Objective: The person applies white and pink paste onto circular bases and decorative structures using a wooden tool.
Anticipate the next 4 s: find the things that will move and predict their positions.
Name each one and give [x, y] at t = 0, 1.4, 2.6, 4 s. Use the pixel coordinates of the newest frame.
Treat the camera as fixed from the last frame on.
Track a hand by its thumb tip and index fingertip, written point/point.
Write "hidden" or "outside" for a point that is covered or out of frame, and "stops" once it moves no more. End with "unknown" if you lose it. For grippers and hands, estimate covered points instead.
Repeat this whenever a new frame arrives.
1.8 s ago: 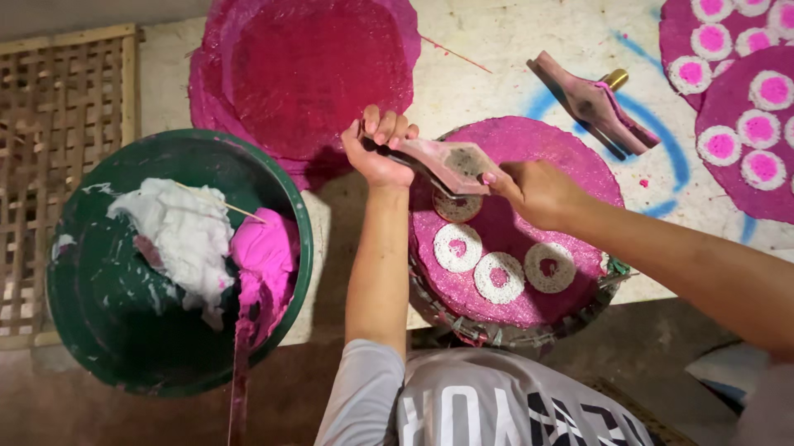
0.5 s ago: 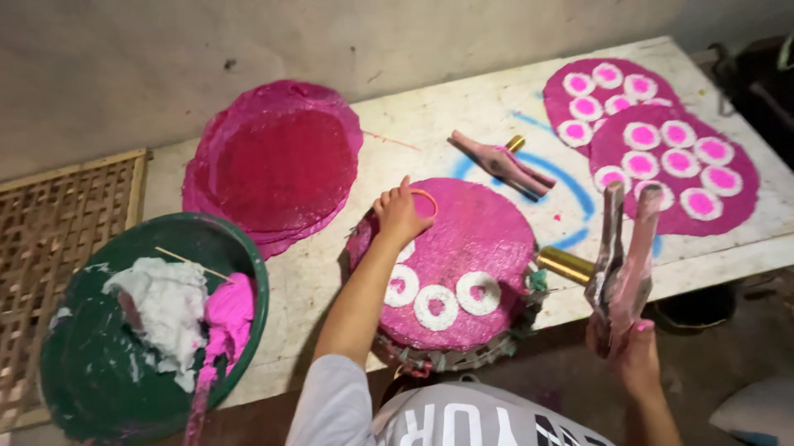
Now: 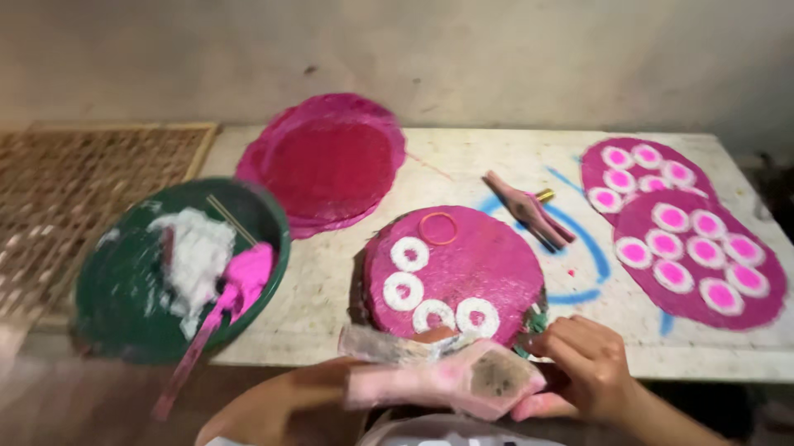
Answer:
wooden dough press with brass nozzle and white plunger: [465, 375] outside [23, 262] [49, 318]
wooden spatula coated in white paste: [167, 248] [126, 266] [120, 316] [60, 318]
left hand: [496, 433]/[539, 376] [21, 313]/[29, 310] [50, 267]/[31, 259] [74, 340]/[36, 284]
right hand: [512, 416]/[523, 339] [137, 268]/[134, 262] [138, 303]/[137, 309] [87, 330]/[83, 309]

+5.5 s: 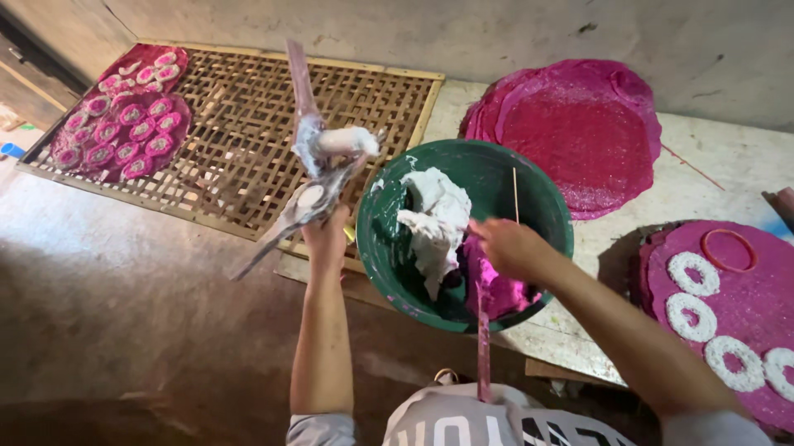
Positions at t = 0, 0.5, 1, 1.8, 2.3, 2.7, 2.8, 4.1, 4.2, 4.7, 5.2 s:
wooden dough press with brass nozzle and white plunger: [316, 180] [557, 325] outside outside outside outside outside [710, 291] [713, 291] [704, 276] [793, 283]
thin red plastic ring: [728, 250] [728, 250] [728, 250] [728, 250] [728, 250] [671, 297] [669, 298] hidden hidden [701, 291] [701, 291]
round basket tray topped with pink mat and white rings: [732, 316] [732, 316] [732, 316] [681, 324] [708, 335] [729, 328] stops
left hand: [347, 210]/[339, 191] [519, 356]/[531, 319] outside [631, 228]/[625, 238] [618, 349]/[610, 343] [669, 338]/[676, 318] [669, 335]/[676, 319] [603, 231]/[616, 231] [611, 235]/[622, 235] [600, 212]/[618, 216] [660, 242]/[666, 231]
right hand: [480, 244]/[470, 224] [705, 274]/[692, 188] outside outside outside outside outside [762, 301]/[767, 358] [762, 301]/[781, 358] [743, 288]/[747, 329] outside

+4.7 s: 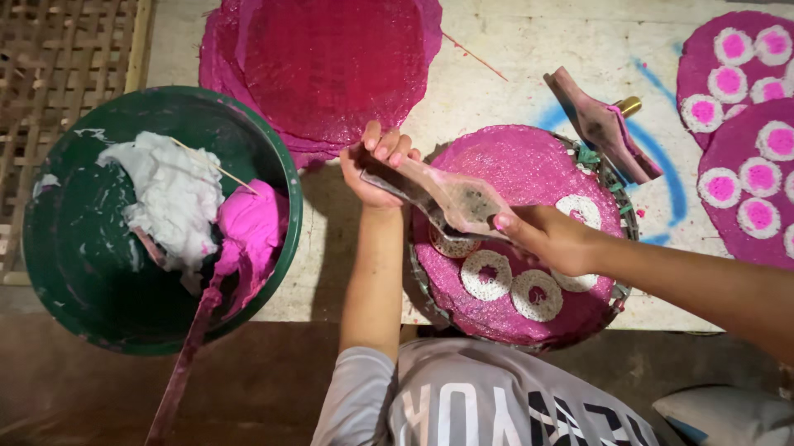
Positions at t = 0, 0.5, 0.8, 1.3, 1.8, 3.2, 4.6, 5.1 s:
wooden dough press with brass nozzle and white plunger: [465, 207] [564, 180] [635, 206] [729, 259] [717, 272] [558, 215] [717, 266] [724, 265]
thin red plastic ring: [454, 240] [454, 240] [456, 235] [534, 219] [545, 233] [544, 248] [554, 239] [541, 237]
left hand: [346, 151]/[370, 150] [437, 162]/[449, 141] [456, 263]/[457, 189] [519, 246]/[539, 175] [542, 220]/[546, 182] [470, 147]/[484, 158] [530, 266]/[548, 218] [538, 269]/[551, 199]
right hand: [499, 217]/[516, 249] [613, 200]/[607, 228] [707, 254]/[622, 240] [790, 323]/[664, 287] [781, 344]/[678, 295] [595, 228]/[594, 250] [772, 322]/[670, 303] [775, 321]/[672, 303]

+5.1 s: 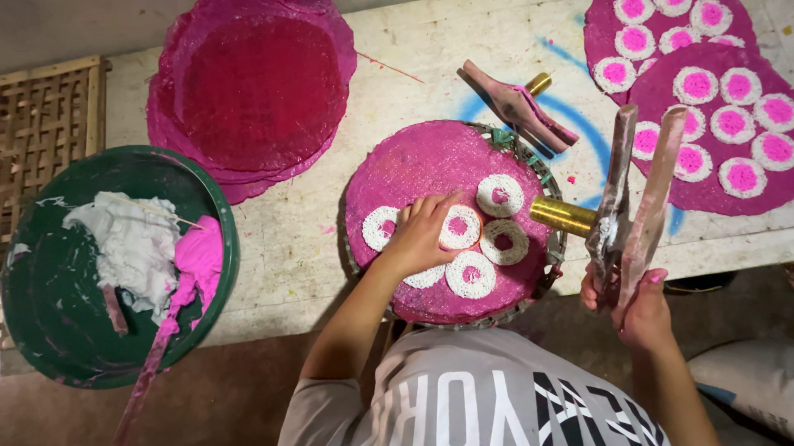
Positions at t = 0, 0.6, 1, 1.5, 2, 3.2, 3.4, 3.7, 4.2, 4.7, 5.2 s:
wooden dough press with brass nozzle and white plunger: [623, 225] [612, 227] [615, 225] [609, 232] [616, 232] [603, 227] [610, 233] [605, 231] [520, 207] [413, 171] [417, 172]
thin red plastic ring: [458, 227] [459, 228] [459, 222] [421, 186] [412, 183] [414, 179] [418, 182] [419, 185] [408, 198] [401, 202] [401, 202]
left hand: [459, 257]/[457, 191] [457, 261]/[463, 193] [458, 252]/[457, 183] [440, 210]/[437, 171] [457, 212]/[468, 206] [426, 169]/[422, 157] [417, 163]/[416, 156] [400, 176]/[401, 167] [399, 181]/[400, 163] [315, 136]/[332, 145] [331, 147]/[343, 160]
right hand: [670, 271]/[590, 270] [659, 270]/[582, 269] [661, 273]/[585, 268] [656, 272]/[579, 270] [658, 280]/[582, 274] [645, 274]/[581, 266] [652, 277]/[580, 272] [650, 275]/[576, 274] [559, 239]/[524, 264] [438, 160]/[473, 191] [443, 166]/[469, 183]

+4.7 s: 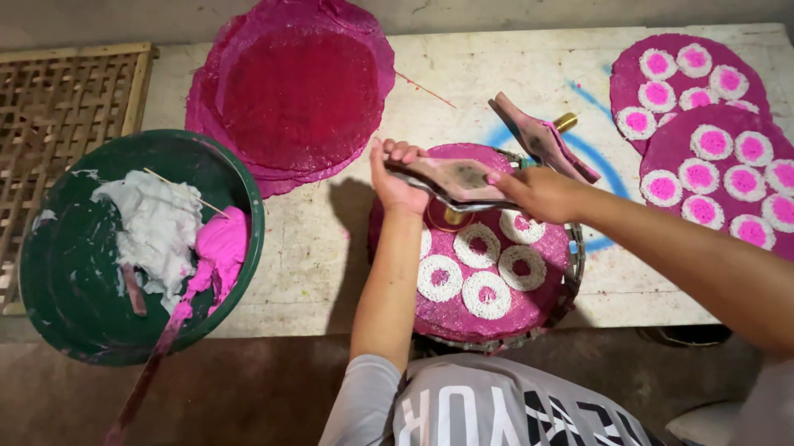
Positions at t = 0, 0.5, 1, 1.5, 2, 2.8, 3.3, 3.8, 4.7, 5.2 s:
wooden dough press with brass nozzle and white plunger: [464, 183] [465, 186] [456, 193] [565, 155] [695, 219] [559, 370] outside outside outside [31, 271]
thin red plastic ring: [448, 212] [448, 212] [449, 209] [451, 207] [493, 180] [498, 175] stops
wooden spatula coated in white paste: [133, 290] [133, 290] [133, 290] [133, 290] [133, 290] [133, 290] [133, 290] [101, 296] [6, 314] [121, 322]
left hand: [374, 141]/[388, 152] [382, 154]/[392, 168] [383, 152]/[388, 167] [448, 235]/[445, 173] [488, 207]/[488, 141] [582, 408]/[601, 388] outside/[286, 426] outside outside [64, 285]/[63, 267]
right hand: [491, 176]/[519, 209] [495, 182]/[514, 201] [487, 185]/[507, 213] [610, 176]/[588, 220] [722, 259]/[657, 266] [638, 386]/[621, 304] outside [80, 330]/[55, 338] [107, 299]/[73, 282] [191, 320]/[153, 299]

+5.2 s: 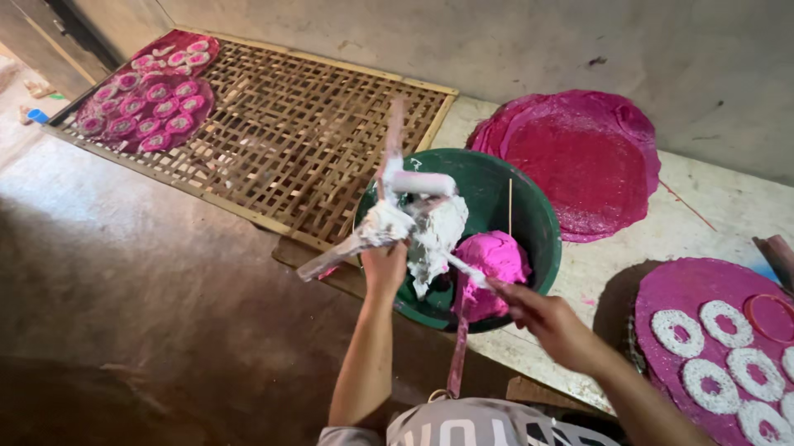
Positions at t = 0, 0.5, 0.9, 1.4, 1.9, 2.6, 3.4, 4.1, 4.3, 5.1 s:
wooden dough press with brass nozzle and white plunger: [387, 217] [399, 217] [410, 221] [422, 233] [419, 262] [416, 257] [408, 258] [399, 220] [401, 220] [403, 259]
wooden spatula coated in white paste: [486, 282] [471, 276] [465, 276] [510, 264] [470, 279] [476, 251] [470, 271] [458, 256] [457, 278] hidden
left hand: [401, 237]/[403, 224] [419, 225]/[399, 194] [428, 227]/[418, 192] [432, 231]/[413, 196] [428, 290]/[424, 256] [427, 266]/[426, 237] [423, 269]/[417, 253] [413, 234]/[399, 198] [409, 233]/[394, 195] [413, 298]/[418, 267]
right hand: [514, 307]/[497, 277] [491, 296]/[478, 269] [479, 298]/[472, 273] [523, 267]/[510, 257] [506, 296]/[487, 272] [515, 266]/[501, 245] [507, 286]/[496, 277] [473, 282]/[462, 254] [479, 296]/[466, 276] [495, 228]/[480, 173]

